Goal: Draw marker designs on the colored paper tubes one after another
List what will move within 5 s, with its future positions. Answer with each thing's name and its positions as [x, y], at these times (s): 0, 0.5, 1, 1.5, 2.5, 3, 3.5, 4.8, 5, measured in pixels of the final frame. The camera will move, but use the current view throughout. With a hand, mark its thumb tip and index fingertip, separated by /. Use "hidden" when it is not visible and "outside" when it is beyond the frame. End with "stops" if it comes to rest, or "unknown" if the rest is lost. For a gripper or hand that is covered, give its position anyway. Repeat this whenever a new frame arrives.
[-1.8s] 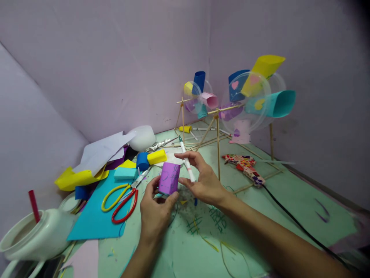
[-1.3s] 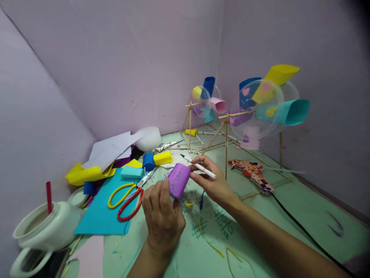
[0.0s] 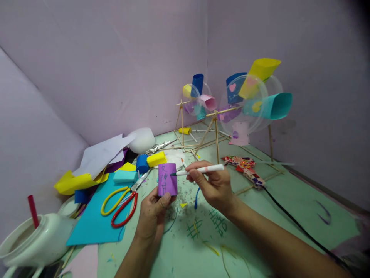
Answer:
purple paper tube: [168, 179] [168, 180] [166, 178] [166, 177] [168, 180] [166, 179] [160, 177] [158, 181] [155, 181]
white marker with green tip: [198, 171] [196, 173] [197, 175] [203, 170] [201, 158] [198, 173] [206, 164] [202, 166] [203, 164]
left hand: [170, 191]/[170, 183] [170, 191]/[171, 183] [166, 190]/[169, 186] [161, 189]/[167, 186] [169, 191]/[171, 182] [166, 189]/[168, 181] [152, 187]/[166, 178] [154, 192]/[162, 183] [154, 193]/[162, 182]
right hand: [192, 172]/[187, 172] [190, 175]/[185, 178] [190, 176]/[187, 181] [196, 169]/[191, 171] [194, 160]/[188, 156] [191, 175]/[185, 176] [206, 159]/[196, 162] [195, 167]/[188, 166] [199, 164]/[191, 164]

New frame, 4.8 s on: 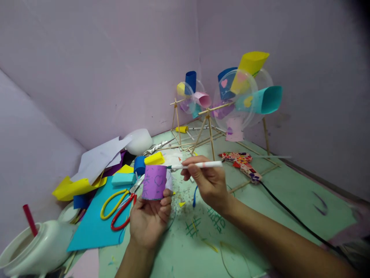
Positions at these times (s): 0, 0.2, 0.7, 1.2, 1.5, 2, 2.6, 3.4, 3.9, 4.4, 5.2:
purple paper tube: [154, 182] [151, 182] [152, 182] [155, 182] [154, 181] [187, 185] [175, 163] [175, 167] [173, 165] [167, 164] [168, 164]
white marker with green tip: [195, 165] [197, 163] [197, 161] [192, 169] [200, 161] [205, 155] [180, 167] [186, 157] [169, 169] [167, 159] [189, 180]
yellow paper tube: [154, 159] [154, 159] [154, 159] [154, 159] [154, 159] [154, 159] [154, 159] [151, 151] [147, 186] [137, 178] [143, 198]
pale lavender paper tube: [169, 181] [169, 181] [169, 181] [169, 181] [169, 181] [169, 181] [169, 181] [169, 181] [165, 182] [154, 169] [150, 173]
left hand: [151, 194]/[159, 184] [151, 194]/[159, 183] [153, 196]/[159, 182] [153, 194]/[160, 187] [150, 193]/[160, 185] [186, 197]/[179, 182] [177, 176]/[175, 164] [147, 161]/[150, 148] [151, 187]/[150, 180] [141, 180]/[137, 176] [145, 200]/[143, 191]
right hand: [189, 167]/[182, 166] [192, 164]/[185, 164] [192, 161]/[185, 162] [186, 171]/[179, 169] [193, 162]/[186, 157] [195, 160]/[198, 146] [183, 177]/[174, 162] [189, 169]/[181, 154] [176, 190]/[164, 170] [173, 170]/[164, 158] [201, 191]/[186, 179]

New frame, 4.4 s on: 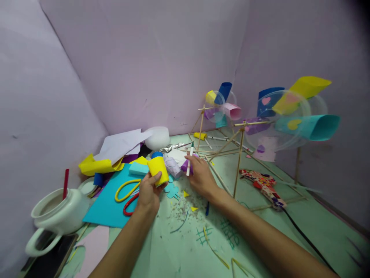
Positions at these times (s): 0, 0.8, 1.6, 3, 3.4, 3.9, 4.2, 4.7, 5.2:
purple paper tube: [187, 164] [191, 165] [190, 164] [184, 147] [177, 149] stops
white marker with green tip: [190, 160] [206, 186] [202, 189] stops
yellow paper tube: [158, 171] [162, 191] [148, 185] [147, 185] [148, 185] [146, 185] [145, 185] [153, 186] [139, 182]
left hand: [162, 173]/[158, 168] [164, 193]/[161, 184] [147, 185]/[148, 181] [147, 186]/[147, 180] [146, 186]/[147, 181] [146, 185]/[146, 181] [145, 185]/[145, 181] [154, 187]/[154, 181] [139, 182]/[139, 178]
right hand: [191, 172]/[184, 158] [216, 200]/[201, 185] [190, 175]/[191, 166] [182, 144]/[177, 137] [186, 143]/[178, 144] [173, 150]/[168, 148] [176, 158]/[165, 155] [180, 161]/[175, 155] [196, 176]/[194, 177]

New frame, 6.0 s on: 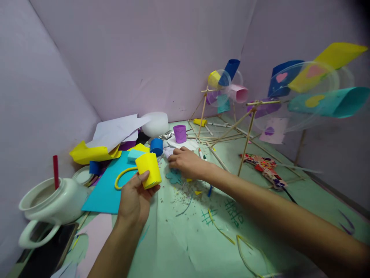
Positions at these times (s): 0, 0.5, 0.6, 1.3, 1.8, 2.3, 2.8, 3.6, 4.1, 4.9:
yellow paper tube: [149, 170] [150, 170] [150, 171] [166, 175] [180, 182] [176, 184] [179, 181] [180, 183] [179, 185] [179, 187]
teal paper heart: [174, 177] [174, 177] [174, 177] [188, 162] [186, 179] [180, 183] [185, 181] [183, 183] stops
left hand: [148, 172]/[147, 168] [150, 172]/[149, 168] [150, 172]/[149, 168] [167, 178]/[165, 167] [185, 184]/[180, 172] [185, 183]/[179, 177] [186, 184]/[180, 172] [187, 184]/[178, 176] stops
right hand: [179, 169]/[173, 169] [175, 166]/[175, 169] [175, 166]/[175, 169] [191, 161]/[194, 159] [187, 179]/[192, 179] [184, 183]/[189, 184] [188, 179]/[192, 182] [186, 183]/[191, 169] [184, 186]/[184, 173] [184, 188]/[183, 175]

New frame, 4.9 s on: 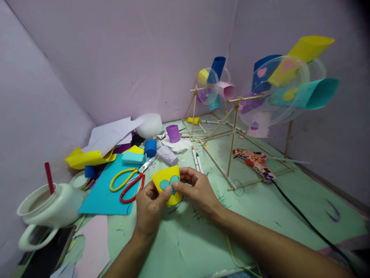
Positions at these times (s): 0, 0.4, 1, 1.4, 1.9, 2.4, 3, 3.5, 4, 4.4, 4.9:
white marker with green tip: [199, 163] [199, 163] [199, 163] [199, 163] [199, 163] [197, 164] [198, 153] [184, 167] [185, 170] [190, 165] [183, 177]
teal paper heart: [169, 185] [170, 183] [170, 185] [170, 185] [162, 181] [165, 182] [170, 184] [172, 186] stops
left hand: [174, 185]/[169, 177] [173, 182]/[169, 177] [176, 185]/[170, 177] [177, 187]/[170, 178] [170, 182]/[162, 174] [170, 182]/[164, 176] [176, 184]/[170, 179] [180, 188]/[174, 181] [179, 187]/[175, 185] stops
right hand: [172, 186]/[173, 174] [173, 184]/[174, 174] [172, 183]/[176, 176] [171, 185]/[174, 178] [211, 164]/[206, 169] [202, 174]/[205, 175] [213, 144]/[208, 145] [175, 184]/[178, 166] [177, 186]/[181, 171] [203, 161]/[191, 154] [189, 176]/[182, 177]

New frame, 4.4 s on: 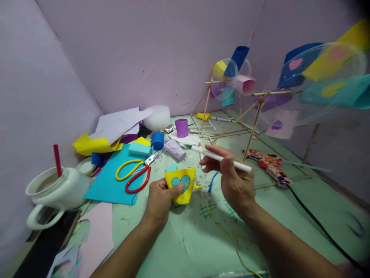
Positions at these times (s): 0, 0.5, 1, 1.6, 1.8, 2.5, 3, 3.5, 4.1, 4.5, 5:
white marker with green tip: hidden hidden [200, 182] [199, 182] [200, 181] [207, 175] [212, 172] [212, 173] [212, 173] [215, 171] [216, 171]
left hand: [191, 182]/[185, 181] [190, 183]/[185, 180] [194, 190]/[189, 184] [195, 190]/[189, 186] [195, 189]/[189, 185] [192, 185]/[188, 184] [192, 184]/[186, 183] [190, 184]/[184, 183] [189, 184]/[183, 182] [188, 182]/[182, 181] [185, 182]/[178, 177]
right hand: [222, 156]/[206, 149] [203, 172]/[196, 172] [195, 188]/[189, 189] [193, 188]/[189, 188] [193, 186]/[189, 187] [196, 179]/[191, 179] [197, 177]/[191, 178] [196, 177]/[192, 179] [196, 177]/[192, 180] [198, 173]/[195, 175] [199, 172]/[195, 174]

